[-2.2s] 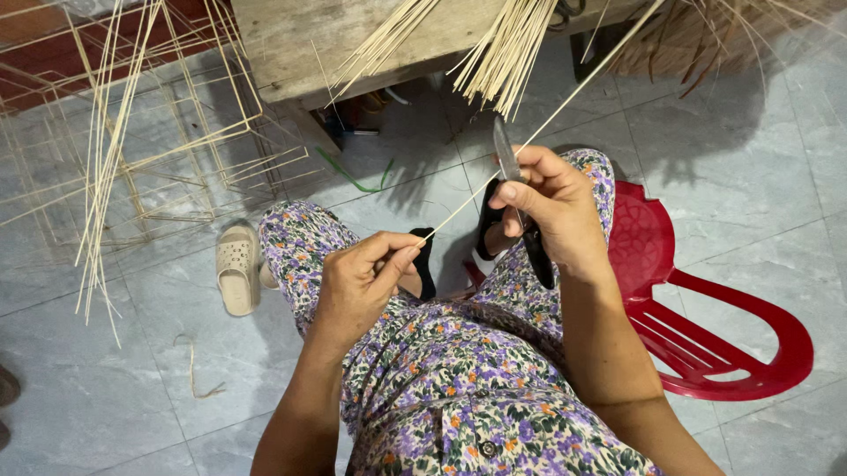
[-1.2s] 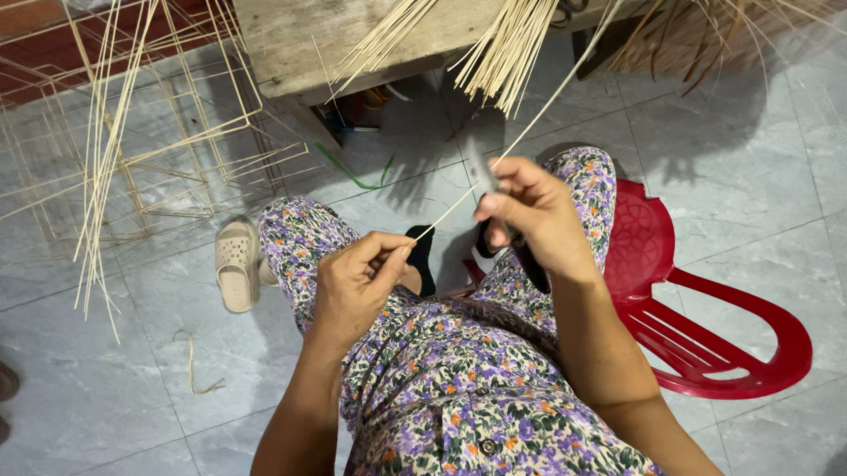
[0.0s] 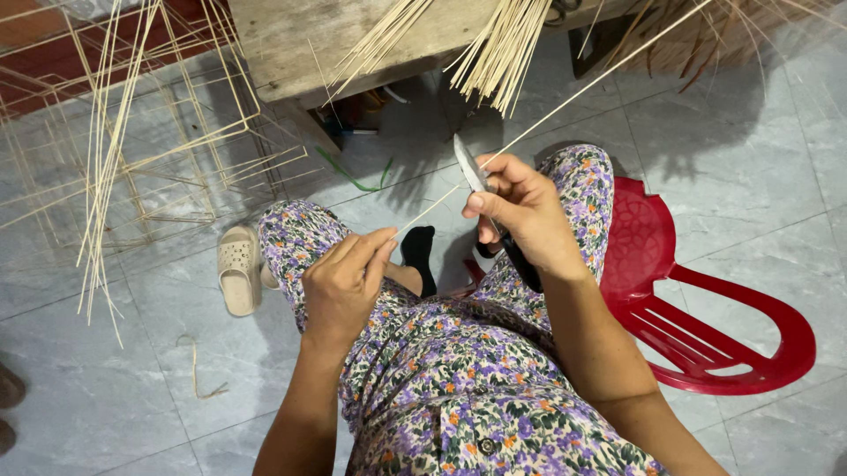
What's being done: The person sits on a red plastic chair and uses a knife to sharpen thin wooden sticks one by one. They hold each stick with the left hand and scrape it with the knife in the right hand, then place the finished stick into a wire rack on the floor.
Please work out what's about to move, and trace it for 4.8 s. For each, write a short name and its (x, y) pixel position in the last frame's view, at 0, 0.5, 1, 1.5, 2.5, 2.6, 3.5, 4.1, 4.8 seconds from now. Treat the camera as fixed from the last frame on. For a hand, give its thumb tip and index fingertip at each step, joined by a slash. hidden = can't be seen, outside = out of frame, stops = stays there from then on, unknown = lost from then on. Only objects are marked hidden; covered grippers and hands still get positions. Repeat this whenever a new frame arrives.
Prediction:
black-handled knife: (492, 214) (483, 237) (509, 214) (520, 201) (526, 212) (545, 207) (611, 185) (547, 211) (516, 215)
thin wooden stick: (545, 119) (534, 121) (528, 131) (530, 134) (507, 159) (518, 156) (230, 188) (118, 115) hidden
left hand: (390, 243)/(389, 232) (396, 256)/(404, 247) (375, 271)/(383, 261) (370, 268)/(370, 245) (378, 249)/(383, 232) (363, 252)/(368, 236) (211, 242)/(213, 230) (119, 135)/(111, 127) (356, 84)/(351, 72)
right hand: (476, 199)/(474, 172) (458, 232)/(444, 191) (490, 200)/(484, 163) (503, 182)/(502, 146) (510, 184)/(505, 156) (534, 172)/(534, 143) (629, 132)/(635, 116) (548, 161)/(543, 146) (506, 177)/(498, 159)

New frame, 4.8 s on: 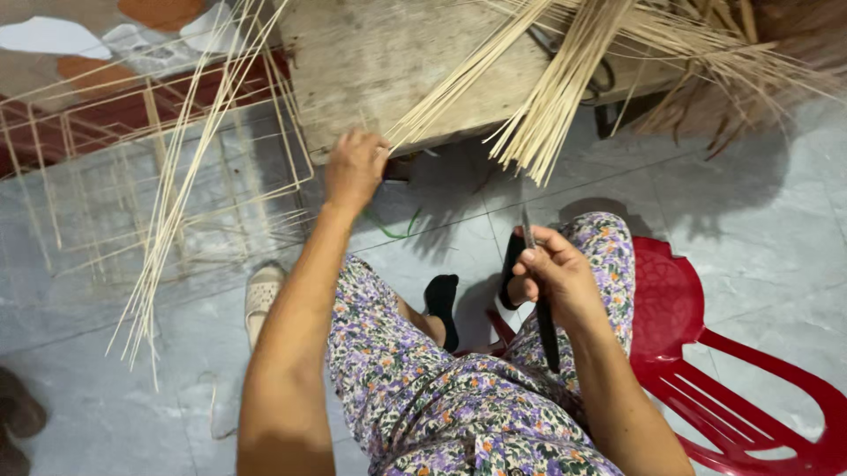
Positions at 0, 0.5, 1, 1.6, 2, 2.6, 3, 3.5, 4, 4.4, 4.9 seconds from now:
black-handled knife: (539, 288) (535, 289) (520, 301) (519, 320) (520, 323) (478, 283) (426, 227) (424, 183) (443, 302) (494, 294) (497, 297)
thin wooden stick: hidden hidden (453, 90) (452, 97) (440, 90) (419, 153) (400, 177) (379, 162) (472, 174) (521, 202) (520, 225)
left hand: (387, 155)/(383, 145) (385, 156)/(378, 152) (355, 152)/(351, 151) (339, 162)/(338, 161) (307, 156)/(306, 155) (275, 251)/(281, 246) (248, 321)/(252, 314) (181, 403)/(189, 398) (358, 318)/(354, 286) (401, 321)/(412, 303) (388, 335)/(396, 320)
right hand: (529, 251)/(521, 232) (524, 256)/(514, 239) (507, 267)/(494, 251) (507, 285)/(502, 247) (510, 284)/(499, 258) (462, 251)/(446, 218) (402, 180)/(391, 172) (403, 131)/(385, 125) (422, 269)/(398, 255) (472, 279)/(459, 242) (476, 284)/(464, 258)

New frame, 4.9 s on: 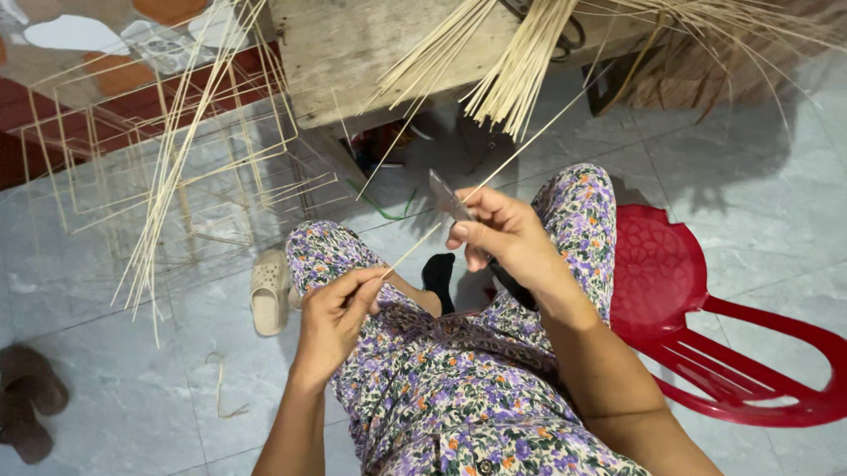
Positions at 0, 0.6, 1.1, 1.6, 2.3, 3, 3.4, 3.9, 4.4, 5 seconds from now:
black-handled knife: (480, 239) (518, 208) (522, 224) (486, 235) (478, 243) (529, 205) (513, 224) (540, 211) (510, 225) (506, 218)
thin wooden stick: (500, 168) (474, 196) (416, 183) (474, 185) (479, 185) (462, 191) (488, 190) (488, 196) (489, 188) (478, 195)
left hand: (377, 284)/(385, 270) (343, 301)/(350, 285) (341, 282)/(345, 266) (393, 275)/(401, 261) (411, 258)/(416, 242) (396, 258)/(401, 251) (418, 252)/(423, 245) (407, 268)/(412, 261) (419, 254)/(423, 247) (410, 266)/(414, 257)
right hand: (458, 227)/(446, 204) (501, 188)/(496, 173) (508, 199)/(506, 154) (467, 220)/(457, 204) (457, 229)/(444, 205) (510, 184)/(503, 153) (487, 210)/(476, 186) (522, 178)/(518, 155) (484, 213)/(475, 185) (489, 205)/(478, 188)

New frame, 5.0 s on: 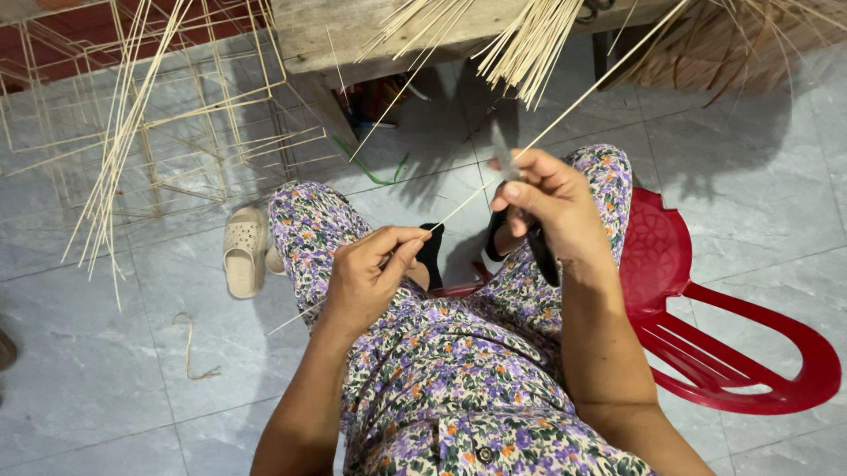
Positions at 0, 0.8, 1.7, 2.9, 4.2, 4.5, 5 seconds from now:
black-handled knife: (524, 204) (483, 228) (515, 210) (539, 192) (624, 172) (591, 189) (480, 226)
thin wooden stick: (500, 176) (493, 166) (513, 155) (540, 146) (590, 128) (591, 126) (553, 108)
left hand: (419, 243)/(423, 234) (423, 232)/(427, 226) (416, 234)/(423, 225) (388, 215)/(391, 216) (358, 198)/(353, 164) (415, 215)/(418, 206) (414, 232)/(418, 224)
right hand: (509, 187)/(499, 168) (467, 215)/(453, 194) (498, 194)/(490, 162) (532, 166)/(527, 147) (638, 128)/(644, 109) (594, 141)/(608, 109) (459, 211)/(450, 187)

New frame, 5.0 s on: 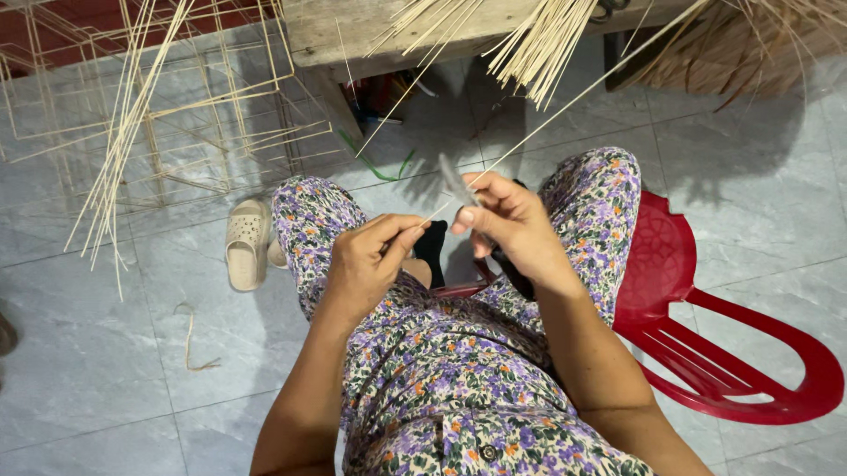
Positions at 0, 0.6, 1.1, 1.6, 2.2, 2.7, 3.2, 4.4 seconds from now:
black-handled knife: (484, 226) (511, 213) (484, 236) (509, 213) (482, 228) (502, 213) (525, 206) (486, 223)
thin wooden stick: (562, 110) (542, 112) (531, 101) (529, 129) (524, 123) (515, 141) (541, 134) (482, 163)
left hand: (418, 230)/(422, 222) (414, 233)/(421, 227) (427, 232)/(437, 231) (399, 256)/(411, 253) (394, 253)/(399, 244) (371, 266)/(376, 243) (334, 252)/(336, 231) (410, 237)/(421, 232)
right hand: (464, 210)/(456, 186) (495, 189)/(491, 155) (461, 221)/(451, 197) (494, 189)/(486, 164) (458, 214)/(449, 194) (486, 189)/(481, 167) (507, 179)/(504, 155) (467, 200)/(461, 182)

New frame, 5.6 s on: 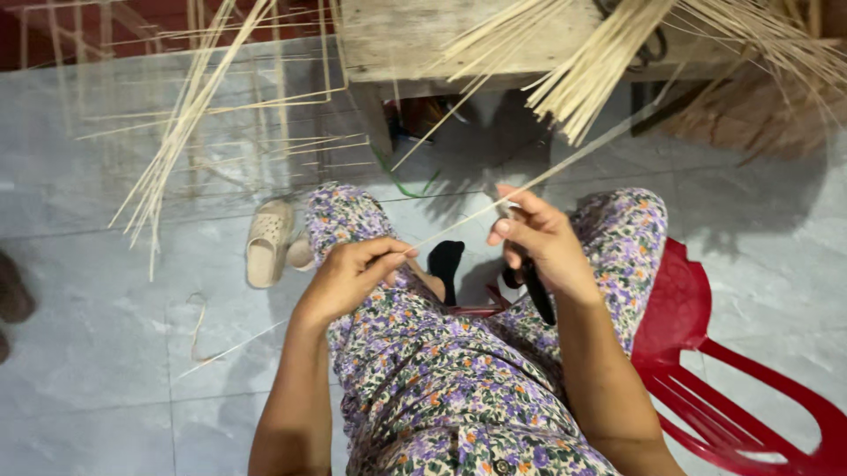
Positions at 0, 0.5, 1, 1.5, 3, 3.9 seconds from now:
black-handled knife: (520, 249) (538, 235) (536, 240) (612, 220) (583, 203) (566, 195)
thin wooden stick: (447, 230) (430, 209) (493, 207) (426, 236) (366, 261) (213, 86)
left hand: (401, 257)/(410, 253) (397, 242)/(410, 234) (405, 260)/(423, 255) (353, 272)/(372, 268) (312, 298)/(325, 291) (230, 56)/(233, 49)
right hand: (500, 223)/(494, 190) (531, 208)/(526, 175) (520, 217)/(514, 186) (617, 181)/(621, 154) (573, 172)/(572, 132) (560, 162)/(552, 146)

